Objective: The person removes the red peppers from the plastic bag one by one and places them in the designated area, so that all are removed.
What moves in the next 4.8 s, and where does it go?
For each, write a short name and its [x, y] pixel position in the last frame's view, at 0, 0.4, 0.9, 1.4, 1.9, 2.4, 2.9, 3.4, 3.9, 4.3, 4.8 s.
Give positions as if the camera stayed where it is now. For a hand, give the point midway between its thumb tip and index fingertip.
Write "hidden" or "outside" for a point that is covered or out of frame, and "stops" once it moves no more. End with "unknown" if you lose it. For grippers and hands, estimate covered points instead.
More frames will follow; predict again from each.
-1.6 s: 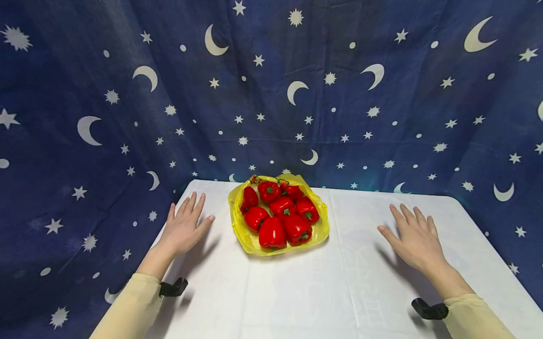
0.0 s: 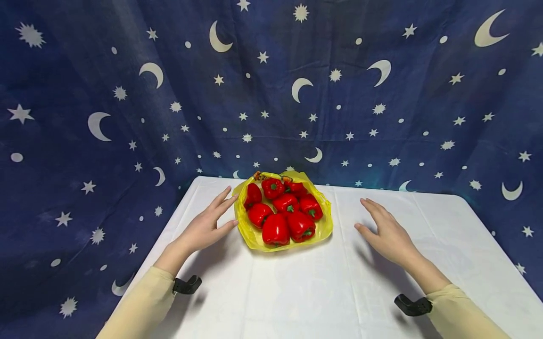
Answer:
left hand: [239, 210] [248, 212] [252, 213] [252, 212] stops
right hand: [361, 212] [343, 215] [326, 218] [306, 219] [301, 220] stops

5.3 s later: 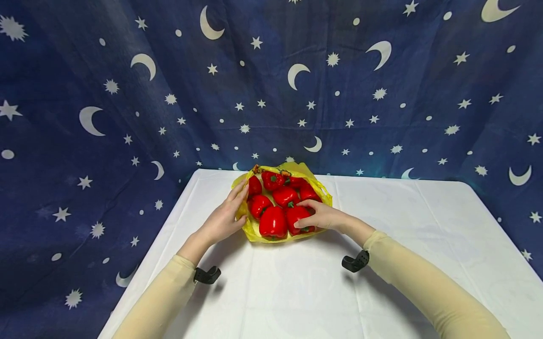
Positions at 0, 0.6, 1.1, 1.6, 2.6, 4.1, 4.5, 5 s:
red bell pepper: [300, 219] [305, 217] [339, 196] [365, 193] stops
right hand: [298, 216] [305, 213] [342, 190] [368, 186] [372, 188] [368, 188] [368, 187] [382, 178]

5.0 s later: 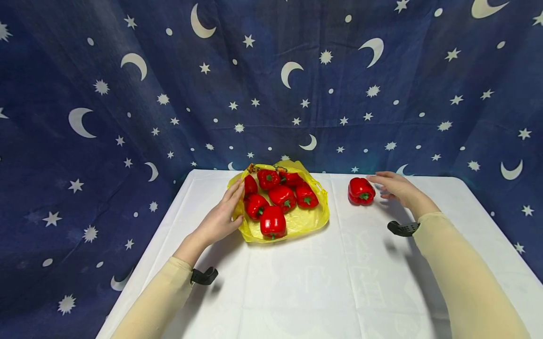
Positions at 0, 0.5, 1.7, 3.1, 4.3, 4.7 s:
right hand: [376, 176] [384, 160] [294, 207] [279, 217] [274, 220] [279, 215]

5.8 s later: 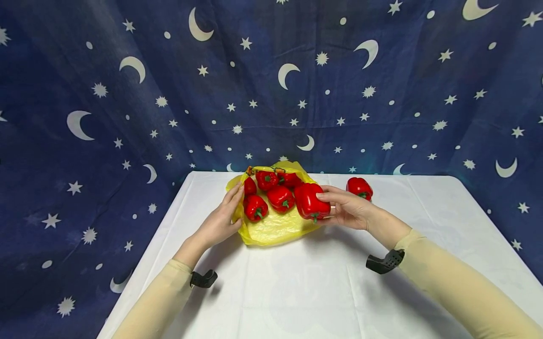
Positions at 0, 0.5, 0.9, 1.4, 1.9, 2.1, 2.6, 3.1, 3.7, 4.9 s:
red bell pepper: [312, 202] [346, 183] [370, 177] [386, 178] [393, 184] [394, 185] [393, 189] stops
right hand: [319, 192] [353, 175] [377, 168] [393, 169] [401, 176] [402, 178] [399, 181] [398, 186] [400, 184] [424, 158]

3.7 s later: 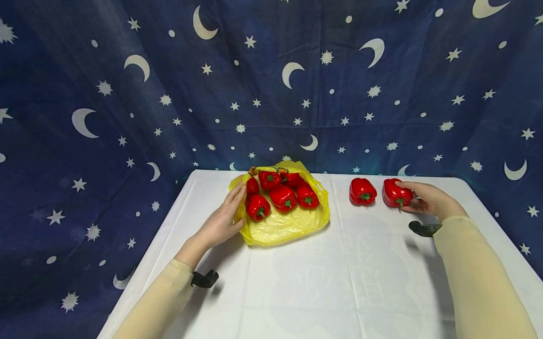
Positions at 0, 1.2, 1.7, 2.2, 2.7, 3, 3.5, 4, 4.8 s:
right hand: [405, 186] [430, 160] [393, 156] [347, 176] [304, 198] [290, 204] [262, 198] [255, 196] [252, 207]

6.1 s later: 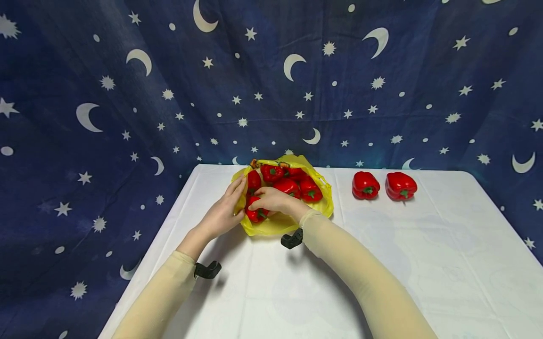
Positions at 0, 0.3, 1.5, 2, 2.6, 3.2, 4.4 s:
red bell pepper: [257, 209] [257, 208] [290, 192] [326, 182] [371, 173] [423, 169] [433, 187]
right hand: [254, 202] [256, 201] [293, 185] [331, 173] [379, 165] [434, 161] [440, 178]

